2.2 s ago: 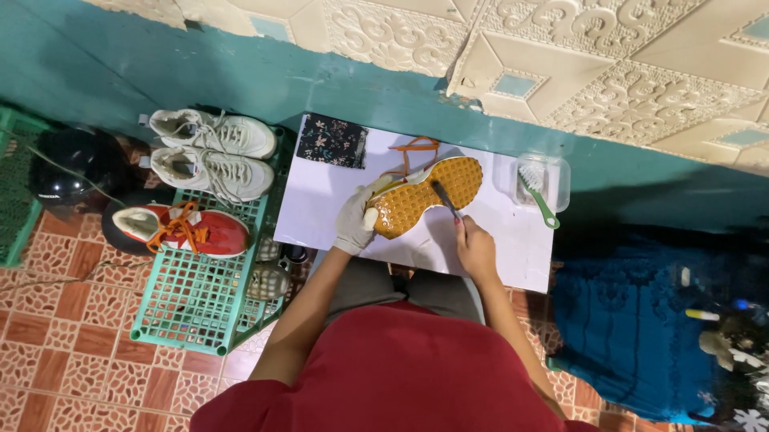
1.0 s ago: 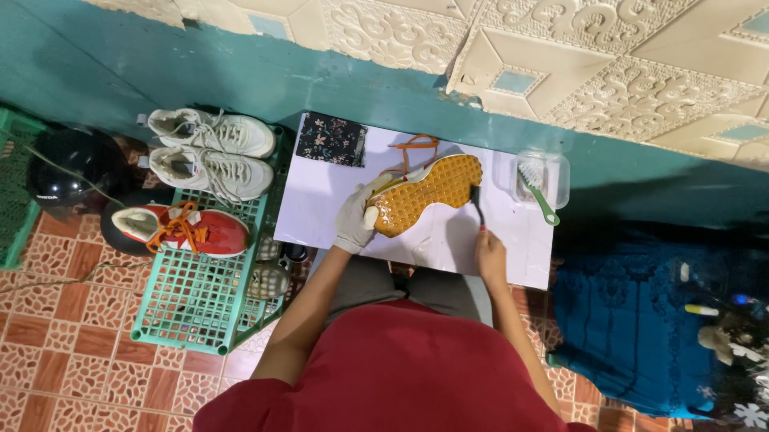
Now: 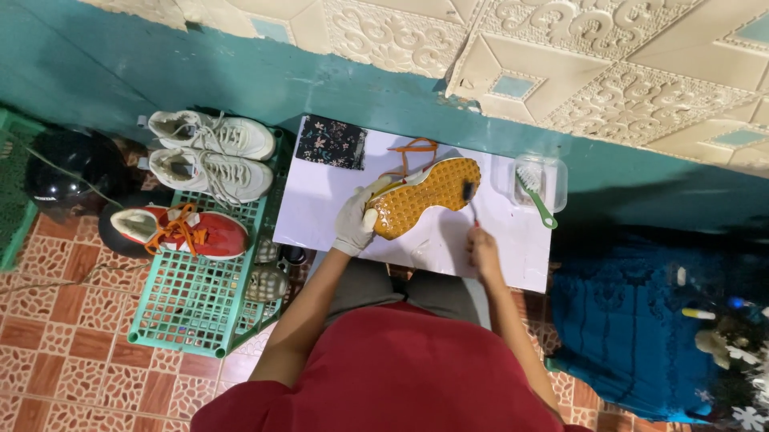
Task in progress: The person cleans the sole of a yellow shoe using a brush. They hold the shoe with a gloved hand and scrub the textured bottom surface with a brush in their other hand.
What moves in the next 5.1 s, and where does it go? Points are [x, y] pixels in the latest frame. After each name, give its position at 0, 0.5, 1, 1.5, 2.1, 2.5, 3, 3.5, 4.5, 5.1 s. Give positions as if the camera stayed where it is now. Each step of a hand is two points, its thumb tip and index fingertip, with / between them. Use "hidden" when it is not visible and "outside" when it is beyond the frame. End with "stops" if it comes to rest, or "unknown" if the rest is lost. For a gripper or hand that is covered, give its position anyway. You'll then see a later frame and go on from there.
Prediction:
black brush with red grip: [473, 212] [480, 204] [490, 197] [498, 195] [494, 184] [428, 206] [452, 202] [429, 206] [406, 222] [403, 228]
right hand: [475, 228]/[472, 240] [485, 215]/[479, 228] [494, 212]/[488, 214] [504, 208]/[496, 207] [501, 197]/[495, 196] [438, 225]/[436, 217] [459, 221]/[456, 217] [438, 224]/[438, 220] [421, 238]/[421, 229] [417, 245]/[416, 235]

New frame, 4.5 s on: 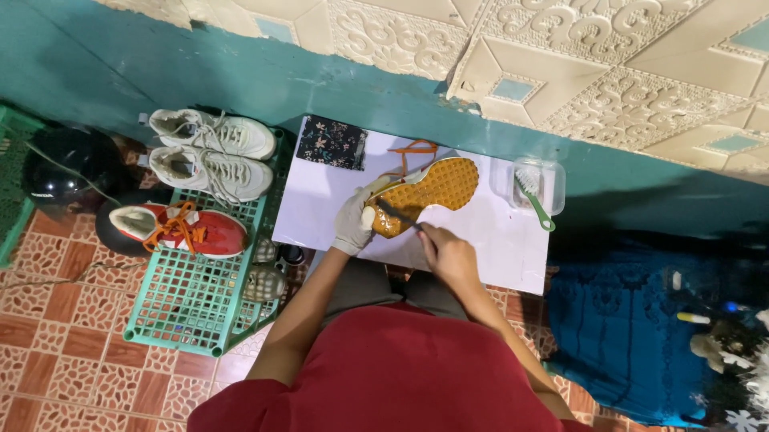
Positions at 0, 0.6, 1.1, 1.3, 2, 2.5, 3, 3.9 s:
black brush with red grip: [406, 220] [403, 226] [410, 239] [448, 215] [412, 244] [440, 227] [470, 219] [492, 206]
left hand: [376, 209]/[387, 178] [376, 210]/[388, 177] [379, 207]/[389, 178] [383, 214]/[389, 178] [391, 211]/[392, 178] stops
right hand: [420, 236]/[421, 227] [417, 243]/[416, 233] [423, 254]/[421, 246] [455, 232]/[451, 226] [425, 258]/[427, 255] [447, 243]/[446, 238] [476, 235]/[477, 234] [497, 220]/[492, 222]

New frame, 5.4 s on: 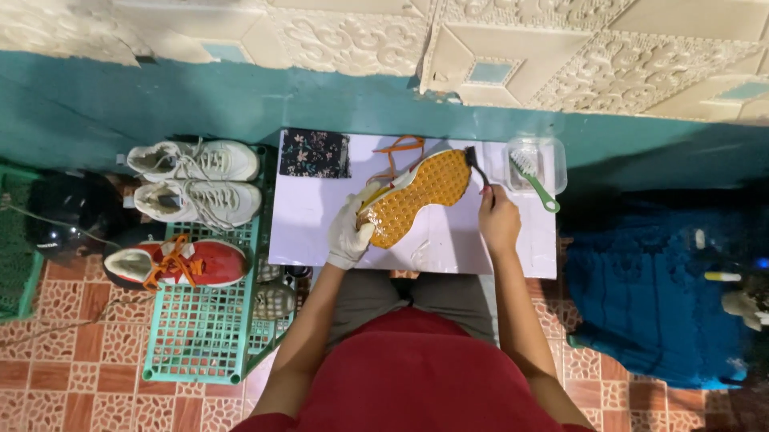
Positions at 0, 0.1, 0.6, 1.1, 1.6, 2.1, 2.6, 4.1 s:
black brush with red grip: [483, 175] [475, 179] [449, 202] [458, 205] [460, 205] [450, 215] [465, 212] [472, 213]
right hand: [489, 190]/[486, 191] [482, 192]/[476, 195] [459, 213]/[457, 216] [468, 219]/[469, 221] [470, 220]/[470, 222] [459, 225]/[456, 229] [473, 225]/[470, 226] [480, 222]/[473, 229]

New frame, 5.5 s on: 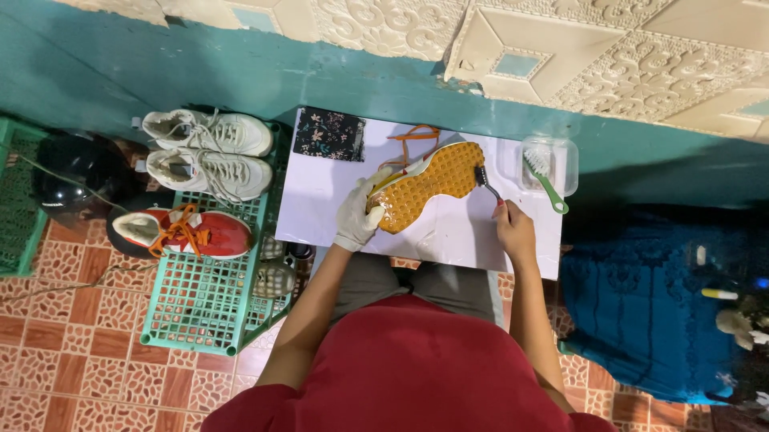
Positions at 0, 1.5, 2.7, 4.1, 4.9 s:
black brush with red grip: [495, 193] [494, 192] [495, 191] [532, 180] [576, 186]
right hand: [502, 204]/[495, 215] [503, 203]/[494, 209] [503, 203]/[496, 210] [532, 200]/[537, 183] [581, 204]/[581, 188]

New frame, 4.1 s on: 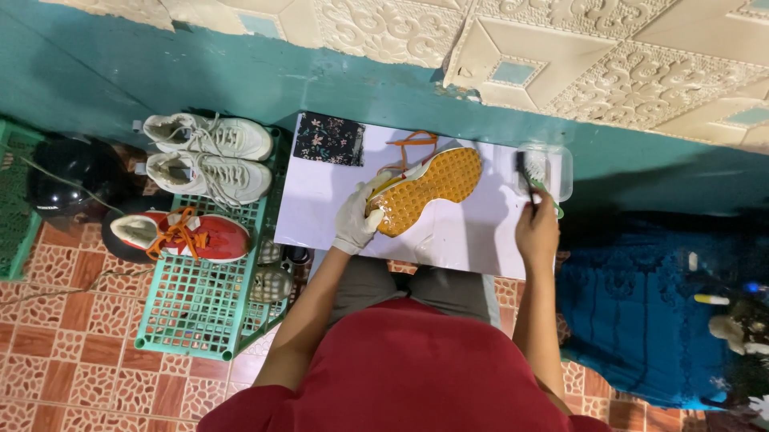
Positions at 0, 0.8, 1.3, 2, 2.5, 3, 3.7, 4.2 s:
black brush with red grip: [529, 185] [571, 192] [560, 186] [569, 184] [465, 198] [472, 193] [477, 187] [468, 185]
right hand: [529, 204]/[534, 189] [576, 210]/[577, 194] [567, 203]/[563, 186] [578, 204]/[574, 183] [477, 212]/[471, 195] [483, 208]/[476, 191] [487, 203]/[481, 184] [477, 199]/[471, 181]

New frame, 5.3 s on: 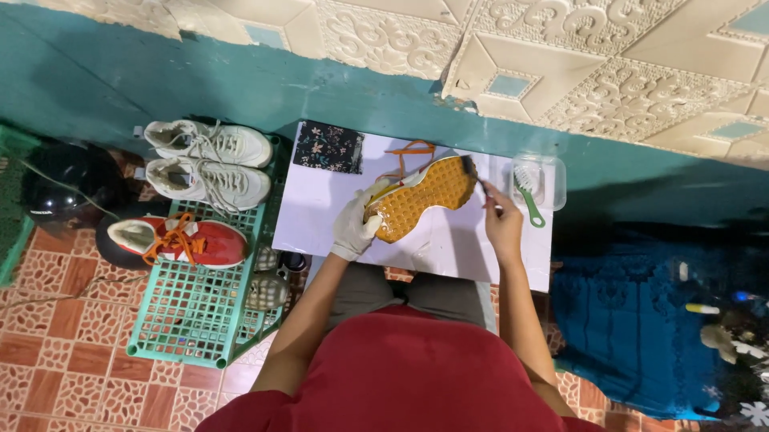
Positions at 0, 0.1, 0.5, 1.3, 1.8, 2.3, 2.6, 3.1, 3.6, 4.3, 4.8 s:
black brush with red grip: [483, 185] [488, 184] [484, 192] [487, 212] [480, 223] [478, 228] [473, 229] [470, 224] [456, 225] [490, 211] [483, 207]
right hand: [492, 200]/[486, 181] [497, 199]/[493, 181] [496, 208]/[491, 190] [493, 228]/[492, 213] [487, 238]/[485, 224] [486, 242]/[484, 227] [485, 245]/[481, 229] [480, 241]/[475, 223] [467, 237]/[460, 220] [499, 227]/[496, 207] [491, 219]/[487, 200]

